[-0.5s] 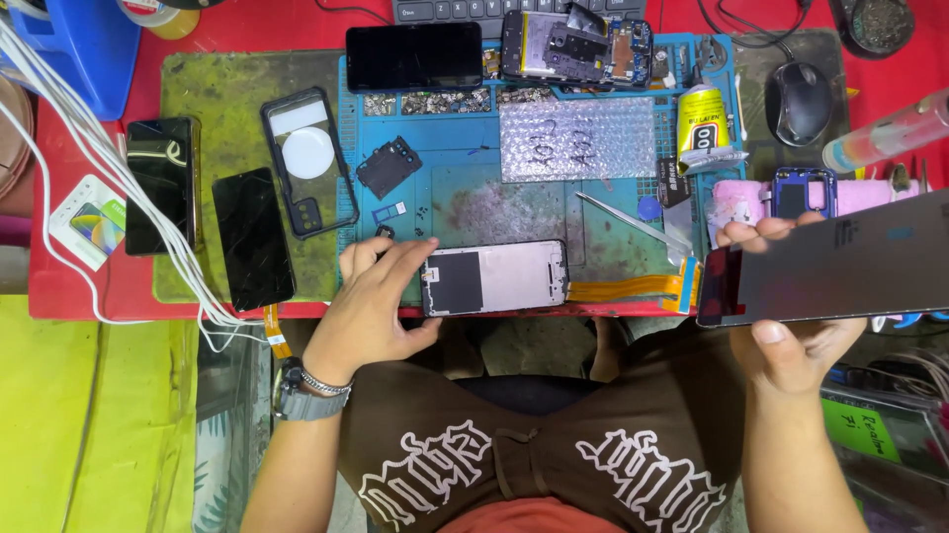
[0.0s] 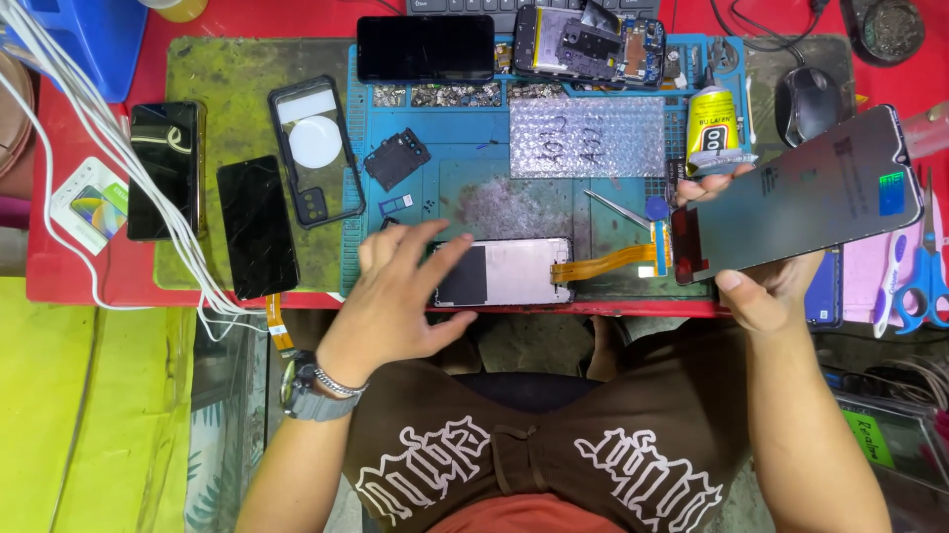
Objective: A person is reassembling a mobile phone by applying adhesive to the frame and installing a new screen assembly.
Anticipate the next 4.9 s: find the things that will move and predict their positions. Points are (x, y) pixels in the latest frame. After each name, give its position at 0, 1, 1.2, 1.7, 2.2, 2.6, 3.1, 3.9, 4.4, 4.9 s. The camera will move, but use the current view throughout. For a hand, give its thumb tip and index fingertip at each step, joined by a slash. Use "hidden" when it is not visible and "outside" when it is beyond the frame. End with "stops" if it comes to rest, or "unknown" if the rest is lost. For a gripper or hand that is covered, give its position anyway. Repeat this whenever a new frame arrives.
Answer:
new phone screen assembly with orange flex cable: (796, 198) (779, 211) (775, 211) (772, 217) (777, 213) (760, 213) (740, 220) (730, 234) (732, 234) (755, 228)
left hand: (474, 316)/(470, 242) (544, 317)/(555, 274) (544, 317)/(554, 275) (543, 317)/(550, 275) (539, 316)/(545, 281) (539, 318)/(544, 283) (538, 316)/(544, 280) (451, 324)/(478, 232) (439, 316)/(457, 231) (465, 324)/(466, 215)
right hand: (726, 274)/(747, 175) (718, 286)/(741, 183) (714, 284)/(736, 184) (708, 291)/(736, 184) (702, 290)/(733, 182) (688, 292)/(715, 184) (682, 294)/(698, 187) (675, 299)/(705, 202) (679, 300)/(705, 200) (699, 294)/(726, 197)

